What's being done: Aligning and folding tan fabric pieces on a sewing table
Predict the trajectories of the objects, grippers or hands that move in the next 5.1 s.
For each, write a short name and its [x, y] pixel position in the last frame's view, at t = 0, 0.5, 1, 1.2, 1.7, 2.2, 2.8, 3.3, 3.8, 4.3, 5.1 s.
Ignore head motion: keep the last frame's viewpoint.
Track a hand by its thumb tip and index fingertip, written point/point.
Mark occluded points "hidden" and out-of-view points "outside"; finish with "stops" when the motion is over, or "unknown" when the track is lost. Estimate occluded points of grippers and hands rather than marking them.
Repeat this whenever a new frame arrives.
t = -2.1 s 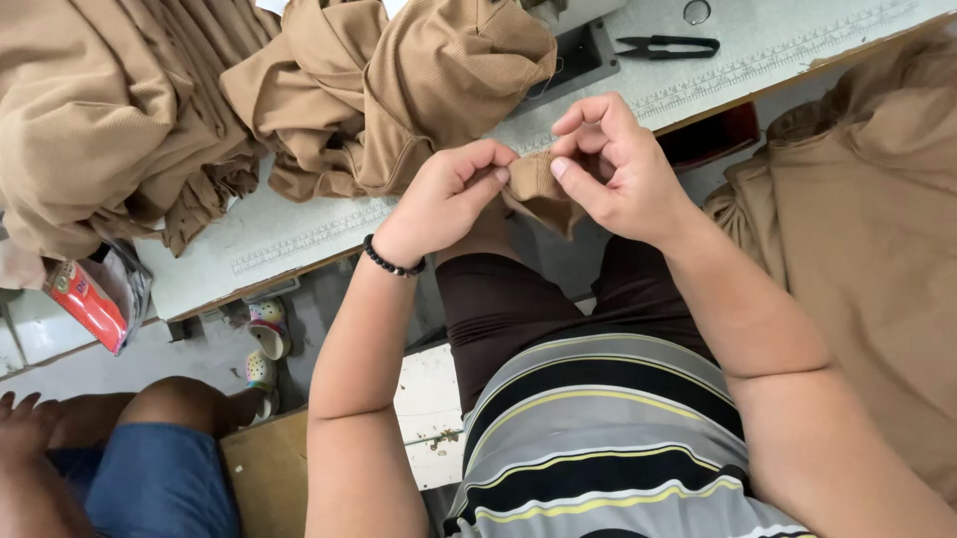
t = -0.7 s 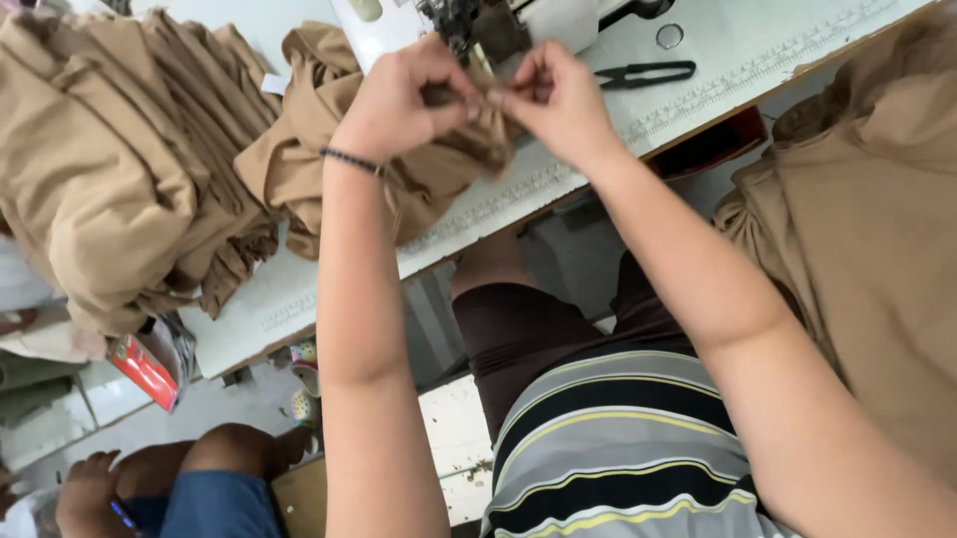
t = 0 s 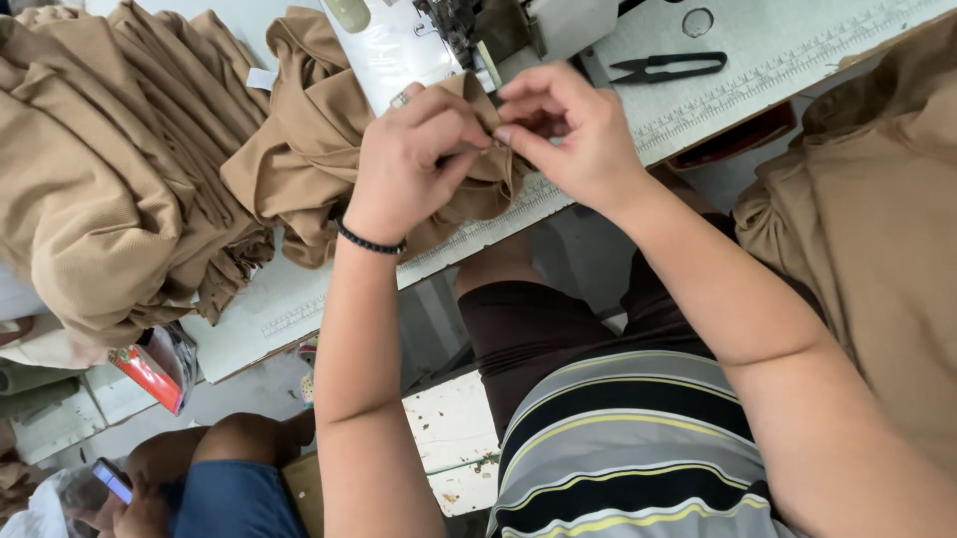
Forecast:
tan fabric garment: [321, 138] [325, 110] [324, 122] [316, 130] [308, 147] [273, 167] [251, 221] [223, 264] [222, 294] [264, 260] [312, 133]
small tan fabric band: [486, 149] [484, 148] [487, 157] [485, 160] [474, 157] [485, 207] [481, 220] [481, 230] [474, 230] [489, 212] [464, 113]
left hand: [472, 138]/[477, 146] [484, 145]/[474, 165] [485, 159]/[482, 180] [484, 161]/[481, 183] [483, 168]/[471, 176] [498, 198]/[458, 189] [456, 181]/[437, 191] [477, 209]/[430, 206] [429, 186]/[420, 215] [443, 169]/[440, 187] [423, 50]/[426, 49]
right hand: [493, 138]/[503, 96] [506, 158]/[532, 119] [513, 160]/[530, 139] [514, 166]/[532, 152] [503, 178]/[538, 167] [509, 189]/[533, 201] [508, 190]/[494, 199] [502, 200]/[489, 198] [503, 188]/[484, 190] [512, 167]/[495, 170] [492, 78]/[526, 49]

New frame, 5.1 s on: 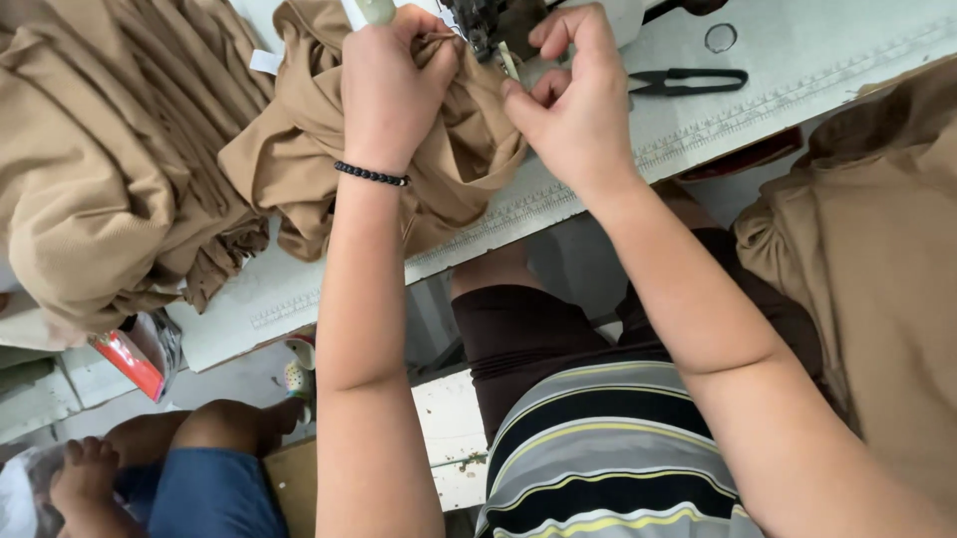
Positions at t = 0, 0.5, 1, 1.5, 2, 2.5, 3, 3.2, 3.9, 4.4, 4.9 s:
tan fabric garment: [329, 142] [331, 137] [328, 169] [287, 180] [325, 165] [298, 166] [304, 174] [315, 171] [355, 181] [309, 185] [319, 174]
small tan fabric band: [478, 120] [469, 110] [464, 117] [413, 115] [453, 97] [435, 106] [445, 127] [471, 136] [500, 96] [438, 100] [450, 95]
right hand: [511, 86]/[550, 60] [505, 56]/[544, 42] [503, 70]/[525, 84] [431, 179]/[469, 151] [468, 147]/[507, 137] [432, 167]/[469, 141] [460, 195]/[480, 186] [491, 184]/[508, 188] [537, 119]/[580, 122] [471, 113]/[484, 134] [496, 116]/[482, 122]

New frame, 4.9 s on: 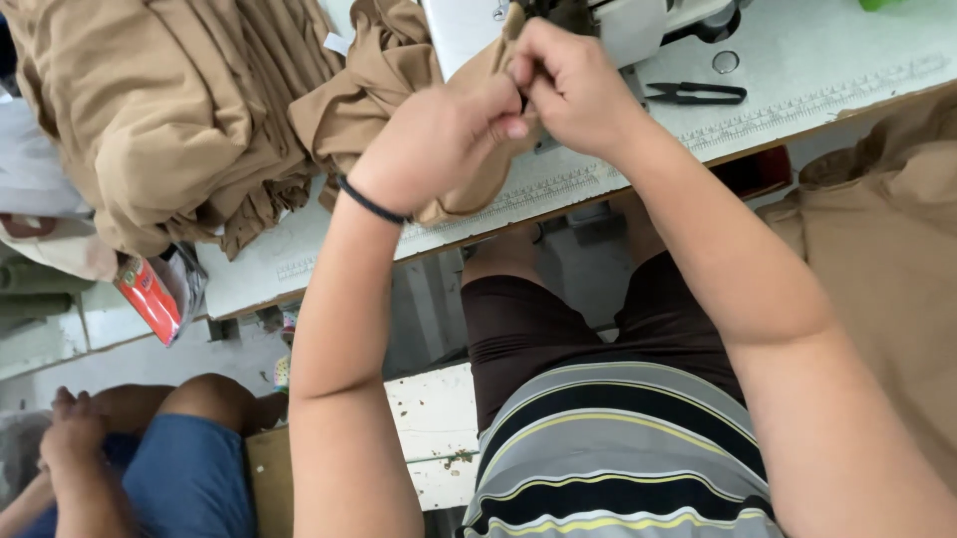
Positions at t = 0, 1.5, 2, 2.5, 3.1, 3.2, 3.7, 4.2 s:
tan fabric garment: [386, 105] [409, 95] [428, 110] [429, 119] [437, 101] [441, 100] [437, 100] [435, 107]
small tan fabric band: [505, 52] [535, 99] [529, 102] [532, 108] [535, 101] [539, 98] stops
left hand: [520, 125]/[505, 111] [507, 139]/[507, 140] [508, 183]/[510, 186] [535, 194]/[532, 201] [551, 184]/[549, 191] [546, 181]/[545, 187] [552, 202]/[531, 204] [541, 177]/[543, 186]
right hand: [538, 82]/[528, 81] [537, 174]/[559, 145] [561, 133]/[564, 130] [550, 94]/[493, 115] [545, 92]/[537, 112] [537, 101]/[536, 119] [542, 125]/[553, 131] [553, 101]/[587, 106]

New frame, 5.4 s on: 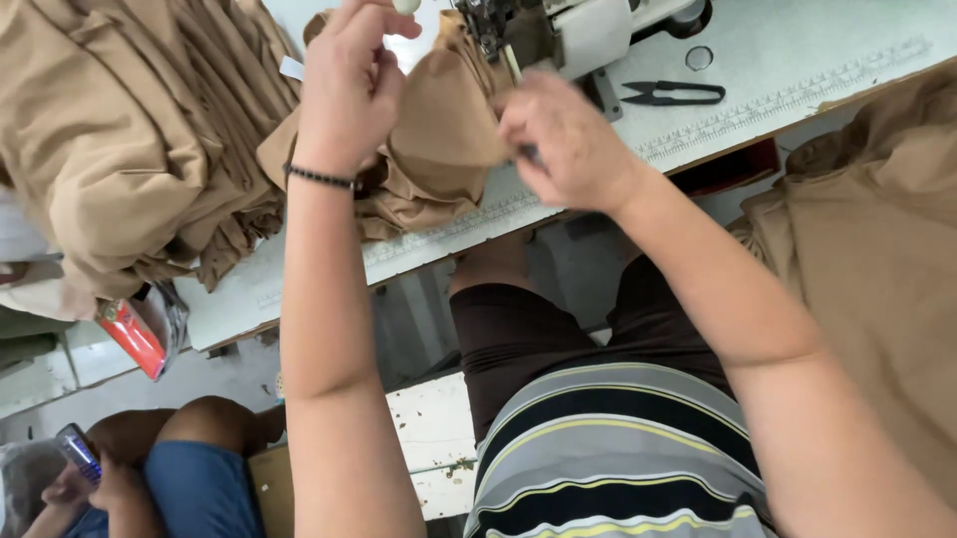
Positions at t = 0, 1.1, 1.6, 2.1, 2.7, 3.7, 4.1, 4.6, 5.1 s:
tan fabric garment: [411, 142] [409, 147] [412, 148] [416, 151] [408, 149] [372, 117] [404, 146] [386, 136] [399, 133]
left hand: [385, 64]/[420, 47] [425, 79]/[431, 78] [427, 80]/[438, 77] [423, 84]/[434, 85] [414, 80]/[415, 88] [464, 116]/[451, 128] [442, 64]/[429, 84] [490, 203]/[476, 199] [495, 189]/[505, 190]
right hand: [506, 152]/[503, 136] [497, 141]/[513, 137] [490, 146]/[517, 148] [501, 149]/[513, 153] [490, 146]/[519, 173] [533, 185]/[543, 204] [516, 127]/[531, 147] [538, 121]/[554, 119] [511, 112]/[508, 108]

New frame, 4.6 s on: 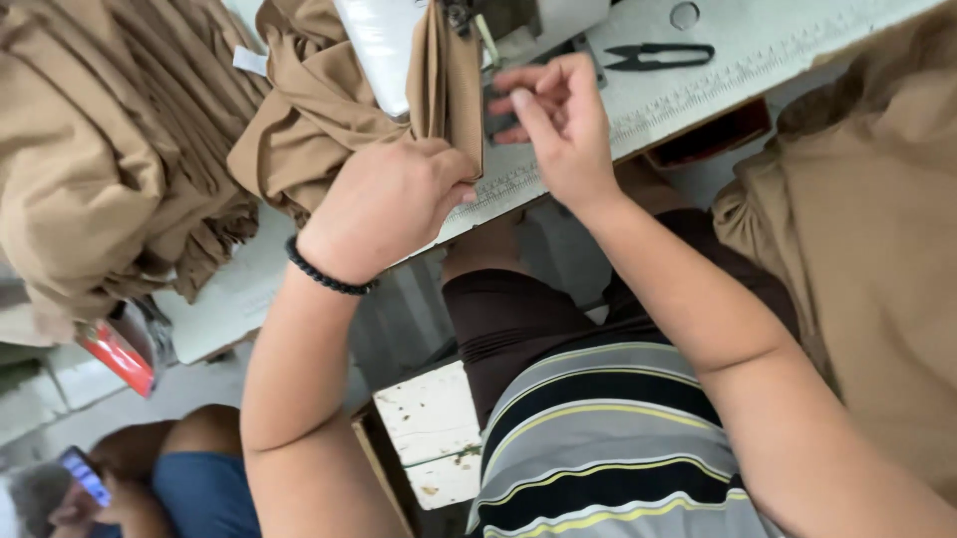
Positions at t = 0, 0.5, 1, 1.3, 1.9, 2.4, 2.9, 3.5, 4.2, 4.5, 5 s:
tan fabric garment: [351, 123] [365, 118] [363, 115] [367, 121] [360, 120] [347, 100] [359, 123] [338, 121] [336, 126] [345, 123] [350, 133]
left hand: [469, 187]/[455, 184] [473, 173]/[484, 172] [480, 178]/[483, 179] [495, 182]/[494, 183] [499, 157]/[490, 159] [431, 145]/[444, 150] [494, 135]/[487, 167] [484, 142]/[485, 126] [486, 139]/[485, 141] [490, 139]/[488, 134] [489, 148]/[494, 147]
right hand: [514, 95]/[531, 92] [485, 87]/[481, 83] [487, 74]/[486, 92] [490, 81]/[519, 85] [479, 71]/[516, 67] [476, 78]/[522, 80] [479, 79]/[530, 85] [483, 86]/[516, 58] [553, 29]/[574, 34] [489, 80]/[521, 54] [493, 94]/[528, 85]

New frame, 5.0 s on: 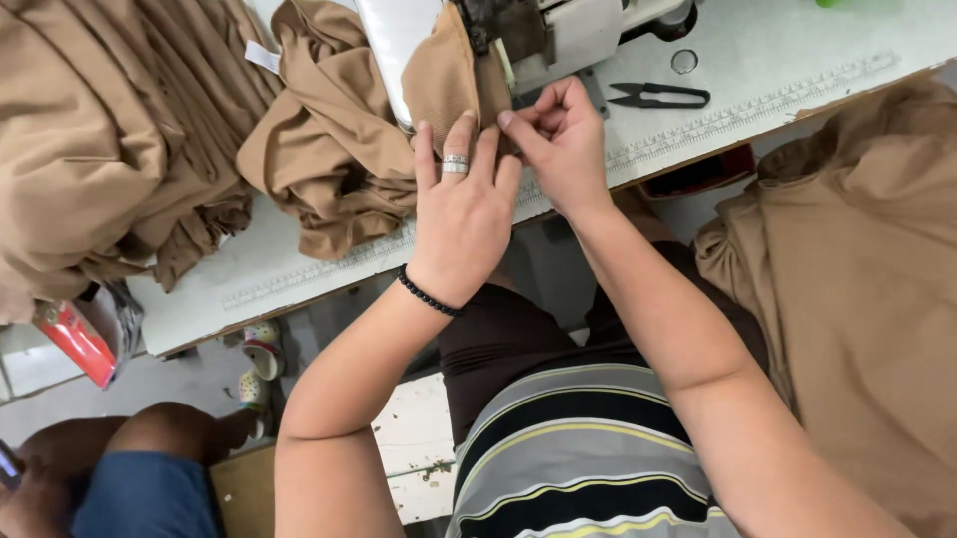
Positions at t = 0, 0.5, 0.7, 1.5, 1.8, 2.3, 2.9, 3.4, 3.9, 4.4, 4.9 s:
tan fabric garment: [366, 134] [354, 140] [333, 132] [324, 126] [338, 129] [342, 146] [334, 157] [319, 147] [313, 142] [338, 223] [382, 220]
black thread snips: [658, 96] [658, 96] [658, 96] [658, 96] [658, 96] [658, 96] [629, 101] [613, 65] [542, 70] [656, 164] [656, 164]
left hand: [500, 162]/[503, 163] [464, 133]/[480, 133] [452, 91]/[448, 97] [443, 66]/[445, 61] [475, 115]/[475, 103] [489, 117]/[492, 123] [468, 96]/[475, 77] [408, 77]/[430, 70] [440, 148]/[412, 144] [452, 288]/[454, 302] [504, 299]/[453, 269]
right hand: [504, 114]/[538, 110] [518, 79]/[548, 66] [537, 48]/[560, 45] [505, 58]/[505, 38] [494, 81]/[497, 73] [505, 104]/[501, 93] [607, 104]/[629, 88] [603, 84]/[610, 40] [525, 61]/[538, 43] [468, 297]/[430, 230] [501, 235]/[510, 180]

